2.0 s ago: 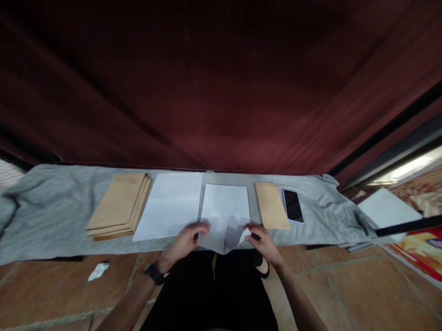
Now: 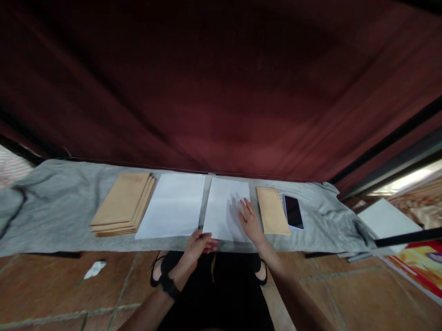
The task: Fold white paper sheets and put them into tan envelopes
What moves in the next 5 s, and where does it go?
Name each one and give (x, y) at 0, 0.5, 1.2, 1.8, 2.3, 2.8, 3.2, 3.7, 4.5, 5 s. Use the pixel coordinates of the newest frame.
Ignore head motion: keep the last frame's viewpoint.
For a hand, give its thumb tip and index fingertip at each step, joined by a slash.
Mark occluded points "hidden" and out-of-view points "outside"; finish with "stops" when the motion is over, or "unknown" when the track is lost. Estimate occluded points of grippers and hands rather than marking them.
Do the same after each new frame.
left hand: (214, 232)/(210, 234) (215, 233)/(210, 234) (213, 242)/(212, 255) (240, 215)/(241, 205) (233, 200)/(231, 190) (253, 210)/(255, 201) (232, 249)/(239, 233) (208, 242)/(212, 240) (206, 220)/(205, 227) (207, 213)/(205, 215)
right hand: (240, 214)/(240, 202) (242, 249)/(236, 233) (247, 245)/(238, 232) (245, 245)/(238, 235) (245, 245)/(237, 234) (247, 246)/(238, 232) (245, 242)/(239, 234) (251, 249)/(245, 241) (249, 222)/(250, 224) (247, 214)/(249, 215)

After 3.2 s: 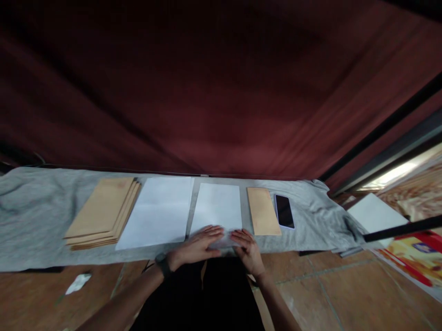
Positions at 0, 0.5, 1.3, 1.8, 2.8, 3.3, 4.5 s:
left hand: (220, 255)/(227, 238) (195, 249)/(199, 247) (194, 226)/(192, 233) (195, 217)/(193, 219) (197, 203)/(194, 205) (198, 203)/(195, 202) (215, 209)/(209, 197)
right hand: (234, 246)/(228, 238) (241, 253)/(234, 245) (239, 224)/(240, 226) (237, 216)/(240, 217) (235, 202)/(239, 202) (230, 200)/(235, 193) (230, 202)/(232, 193)

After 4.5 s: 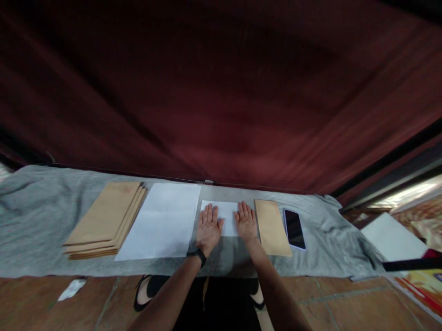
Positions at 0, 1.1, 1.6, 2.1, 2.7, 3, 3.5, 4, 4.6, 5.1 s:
white paper sheet: (224, 219) (222, 218) (223, 218) (231, 223) (228, 232) stops
left hand: (221, 220)/(216, 208) (222, 226)/(221, 214) (226, 240)/(226, 226) (211, 231)/(210, 217) (216, 255)/(218, 242) (220, 249)/(223, 235) (225, 226)/(227, 214) (224, 230)/(219, 216) (224, 264)/(224, 243) (217, 266)/(220, 249)
right hand: (237, 214)/(240, 204) (232, 216)/(234, 206) (231, 207)/(232, 204) (250, 224)/(248, 223) (238, 243)/(237, 238) (244, 243)/(245, 231) (226, 224)/(226, 213) (233, 221)/(237, 210) (230, 248)/(231, 233) (241, 262)/(245, 244)

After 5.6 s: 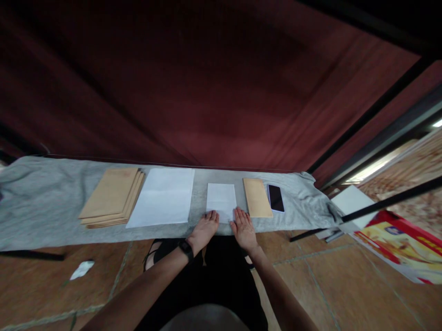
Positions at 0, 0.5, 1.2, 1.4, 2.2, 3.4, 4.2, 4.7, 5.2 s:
white paper sheet: (222, 203) (220, 210) (220, 204) (220, 203) (218, 200) (219, 198) (220, 201) (220, 198) (214, 193)
left hand: (212, 224)/(220, 217) (207, 229)/(212, 225) (205, 210)/(206, 214) (205, 207)/(206, 211) (206, 198)/(203, 199) (215, 199)/(214, 194) (215, 205)/(209, 194) (215, 204)/(210, 194) (211, 197)/(217, 195)
right hand: (232, 223)/(234, 211) (238, 229)/(230, 224) (236, 211)/(235, 212) (235, 208)/(235, 210) (232, 197)/(233, 198) (220, 203)/(225, 193) (232, 204)/(234, 196) (231, 201)/(230, 203) (232, 201)/(231, 196)

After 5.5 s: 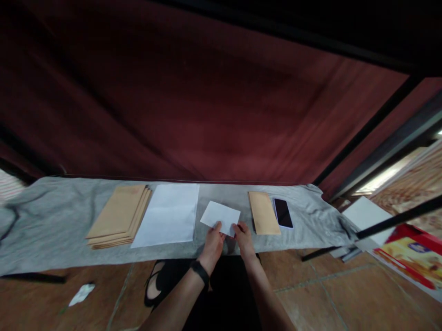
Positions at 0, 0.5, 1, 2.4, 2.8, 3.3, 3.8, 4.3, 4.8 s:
white paper sheet: (220, 218) (223, 223) (222, 222) (222, 223) (223, 225) (222, 224) (230, 209) (226, 212) (225, 221)
left hand: (220, 221)/(223, 219) (210, 229)/(208, 220) (209, 230)/(209, 224) (226, 232)/(224, 218) (223, 233)/(218, 217) (222, 233)/(216, 218) (202, 220)/(196, 210) (217, 213)/(219, 211) (210, 224)/(203, 207)
right hand: (234, 224)/(231, 225) (238, 225)/(236, 221) (224, 231)/(225, 220) (229, 232)/(227, 219) (231, 230)/(233, 218) (234, 232)/(232, 217) (239, 218)/(238, 216) (238, 221)/(239, 224) (245, 229)/(249, 220)

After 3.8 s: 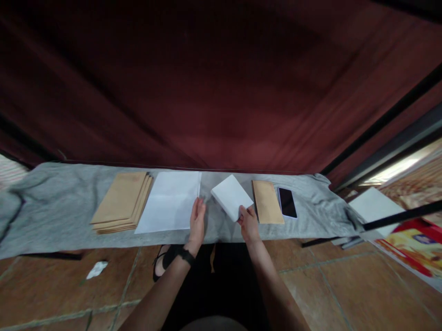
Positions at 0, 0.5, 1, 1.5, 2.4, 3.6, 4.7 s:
white paper sheet: (232, 198) (229, 201) (228, 209) (226, 208) stops
left hand: (204, 208)/(197, 198) (219, 202)/(221, 199) (212, 212)/(205, 195) (221, 211)/(222, 199) (228, 207)/(228, 197) (224, 226)/(227, 214) (224, 215)/(224, 203)
right hand: (241, 207)/(241, 205) (241, 210)/(241, 213) (247, 218)/(251, 209) (225, 225)/(221, 214) (228, 230)/(222, 222) (226, 204)/(224, 195) (228, 219)/(225, 208)

